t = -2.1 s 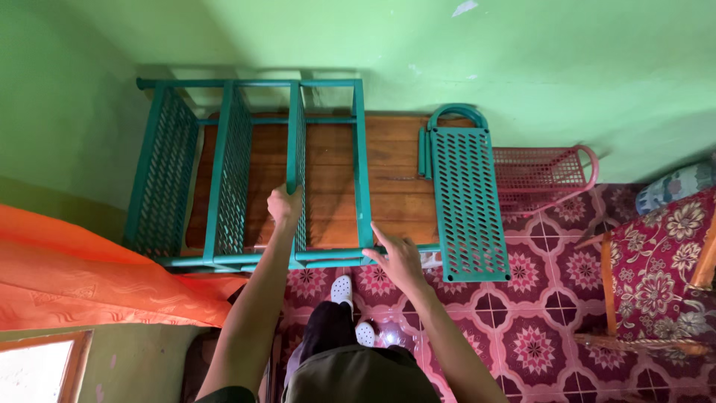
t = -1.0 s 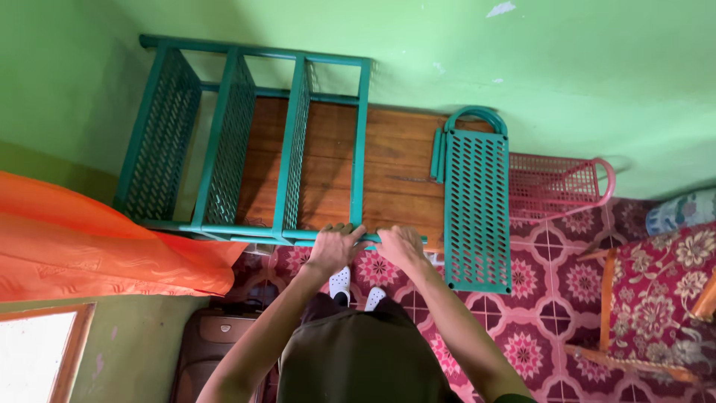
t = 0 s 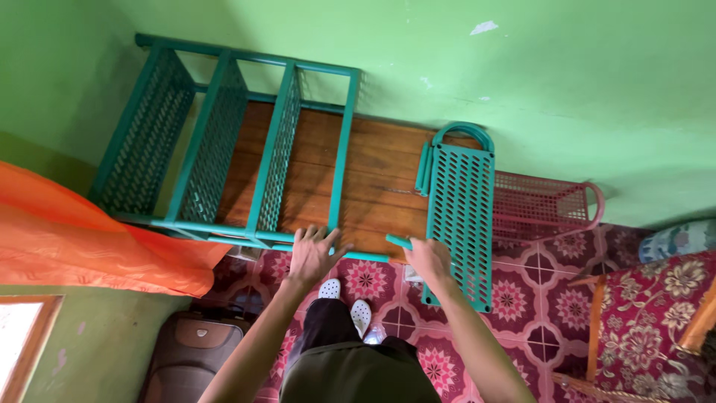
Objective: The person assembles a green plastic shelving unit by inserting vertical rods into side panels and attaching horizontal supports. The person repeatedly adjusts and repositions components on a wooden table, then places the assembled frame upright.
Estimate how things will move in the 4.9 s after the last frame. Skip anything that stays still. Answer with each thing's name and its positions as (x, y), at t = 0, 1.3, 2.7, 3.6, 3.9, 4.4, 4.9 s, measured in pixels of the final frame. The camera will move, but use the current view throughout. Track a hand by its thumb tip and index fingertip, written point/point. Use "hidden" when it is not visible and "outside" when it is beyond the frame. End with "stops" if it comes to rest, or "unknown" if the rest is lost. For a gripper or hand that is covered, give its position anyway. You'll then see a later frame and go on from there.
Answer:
green plastic shelving frame: (213, 146) (229, 124) (229, 124) (220, 131) (214, 133) (197, 137) (198, 137)
short green plastic rod: (411, 245) (404, 182) (417, 160) stops
green perforated shelf panel: (342, 157) (358, 134) (358, 134) (346, 137) (343, 140) (323, 141) (323, 142)
left hand: (350, 248)/(336, 236) (397, 171)/(389, 156) (409, 177)/(405, 176) (344, 221)/(334, 203) (347, 231)/(330, 222) (326, 233)/(305, 217) (334, 243)/(322, 245)
right hand: (404, 245)/(411, 245) (417, 211)/(412, 215) (422, 214)/(418, 211) (361, 247)/(362, 240) (352, 252)/(358, 238) (336, 248)/(344, 241) (334, 250)/(343, 238)

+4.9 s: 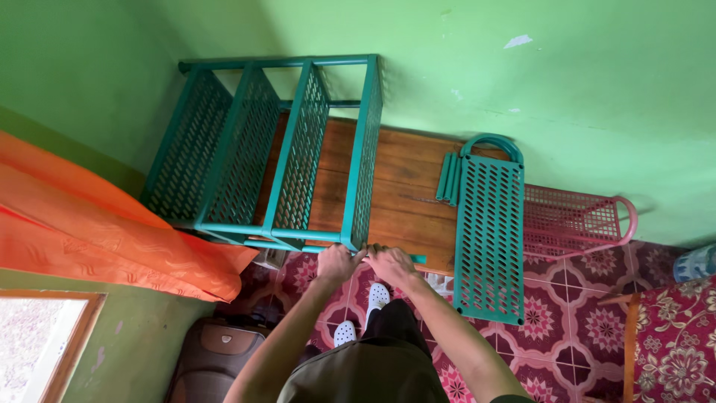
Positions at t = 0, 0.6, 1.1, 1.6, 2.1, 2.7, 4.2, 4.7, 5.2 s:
green plastic shelving frame: (244, 148) (247, 147) (254, 139) (254, 139) (254, 139) (254, 139) (258, 135) (253, 151) (258, 152)
short green plastic rod: (397, 255) (423, 263) (415, 279) (426, 226) (446, 175) (443, 178) (451, 170) stops
green perforated shelf panel: (362, 154) (373, 169) (377, 162) (377, 162) (377, 162) (377, 162) (382, 149) (381, 163) (386, 166)
left hand: (366, 253)/(353, 255) (367, 259)/(351, 266) (388, 277)/(354, 266) (420, 256)/(420, 258) (445, 200)/(436, 200) (439, 200)/(428, 193) (375, 238)/(360, 217) (365, 252)/(351, 238) (374, 258)/(350, 248)
right hand: (365, 260)/(372, 249) (394, 252)/(404, 251) (420, 239)/(410, 250) (435, 216)/(427, 217) (448, 198)/(444, 195) (452, 208)/(459, 200) (378, 242)/(379, 218) (362, 252)/(362, 225) (373, 255)/(373, 229)

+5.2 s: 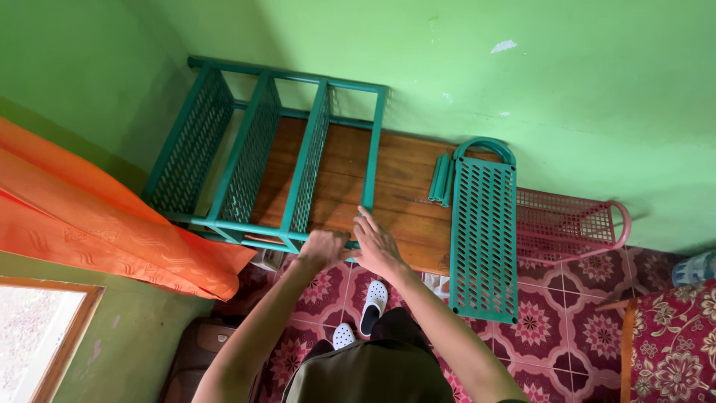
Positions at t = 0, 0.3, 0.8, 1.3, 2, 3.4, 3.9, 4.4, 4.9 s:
green plastic shelving frame: (248, 152) (253, 148) (254, 149) (259, 156) (251, 157) (234, 169) (239, 164) (251, 163) (258, 153)
green perforated shelf panel: (373, 166) (377, 162) (382, 161) (382, 177) (370, 199) (367, 199) (365, 201) (375, 206) (382, 197)
left hand: (360, 255)/(337, 246) (370, 243)/(354, 230) (330, 157)/(310, 139) (316, 171)/(309, 148) (362, 150)/(353, 122) (390, 137)/(374, 129) (372, 132)/(364, 106) (311, 190)/(296, 181) (291, 229)/(280, 226)
right hand: (360, 253)/(359, 226) (365, 252)/(367, 221) (371, 233)/(361, 203) (372, 169)/(388, 143) (371, 185)/(395, 159) (386, 143)/(391, 136) (380, 144)/(401, 127) (374, 182)/(386, 174) (370, 214)/(393, 192)

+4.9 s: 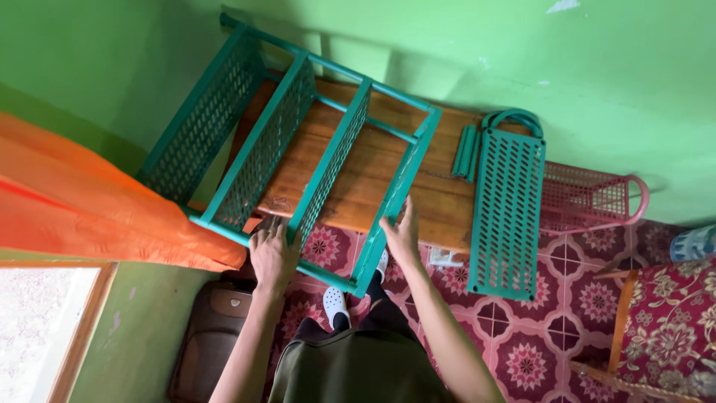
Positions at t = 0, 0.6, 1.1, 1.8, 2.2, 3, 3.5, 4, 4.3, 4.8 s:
green plastic shelving frame: (263, 143) (266, 161) (266, 169) (252, 174) (251, 142) (260, 74) (268, 85) (276, 78) (277, 77) (281, 83)
green perforated shelf panel: (396, 199) (408, 198) (414, 201) (422, 226) (439, 231) (452, 161) (441, 163) (447, 156) (454, 144) (462, 138)
left hand: (299, 232)/(287, 228) (321, 224)/(312, 231) (323, 224)/(303, 216) (328, 301)/(297, 276) (341, 262)/(300, 231) (388, 189)/(373, 160) (413, 171)/(395, 137) (438, 180)/(423, 146) (442, 175)/(424, 143) (452, 177)/(419, 147)
right hand: (382, 215)/(407, 192) (335, 278)/(353, 259) (353, 255)/(370, 246) (360, 240)/(378, 223) (384, 272)/(393, 250) (404, 190)/(422, 181) (417, 164)/(431, 150) (424, 165)/(440, 150) (430, 166)/(445, 149) (448, 162)/(460, 150)

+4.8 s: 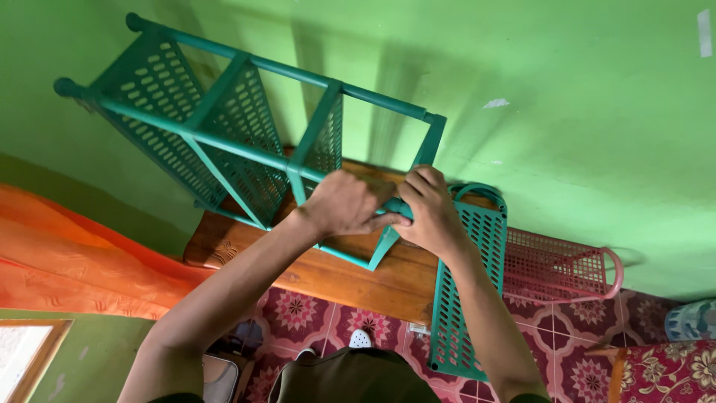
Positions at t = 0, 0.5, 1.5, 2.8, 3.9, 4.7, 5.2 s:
green plastic shelving frame: (237, 140) (225, 143) (249, 118) (277, 171) (259, 183) (264, 179) (268, 176)
green perforated shelf panel: (409, 190) (406, 192) (422, 174) (418, 212) (376, 229) (382, 230) (387, 222)
left hand: (400, 227)/(372, 198) (391, 219)/(372, 182) (312, 205)/(307, 205) (337, 222)/(329, 220) (322, 301)/(319, 271) (349, 333)/(344, 310) (351, 327)/(343, 302)
right hand: (399, 212)/(407, 201) (378, 210)/(394, 195) (363, 241)/(375, 239) (383, 286)/(403, 270) (353, 280)/(371, 270) (339, 333)/(348, 298) (346, 326)/(357, 295)

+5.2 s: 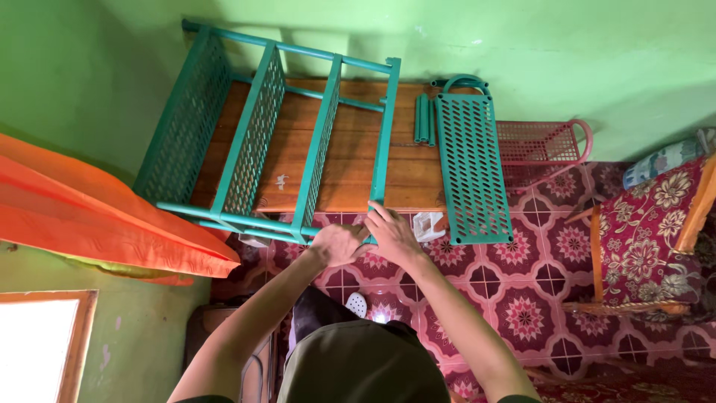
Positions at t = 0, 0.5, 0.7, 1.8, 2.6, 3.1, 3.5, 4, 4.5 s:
green perforated shelf panel: (384, 146) (380, 146) (379, 143) (380, 141) (385, 122) (425, 144) (477, 156) (465, 163) (465, 155)
left hand: (373, 249)/(359, 231) (374, 249)/(358, 234) (376, 246)/(360, 230) (381, 244)/(350, 245) (389, 194)/(378, 177) (416, 179)/(411, 166) (461, 185)/(455, 177) (439, 195)/(439, 188) (445, 190)/(442, 180)
right hand: (367, 251)/(370, 220) (366, 248)/(370, 216) (368, 246)/(369, 214) (377, 243)/(375, 219) (383, 247)/(377, 248) (456, 217)/(487, 191) (501, 198)/(490, 196) (503, 186)/(501, 183) (501, 175)/(495, 172)

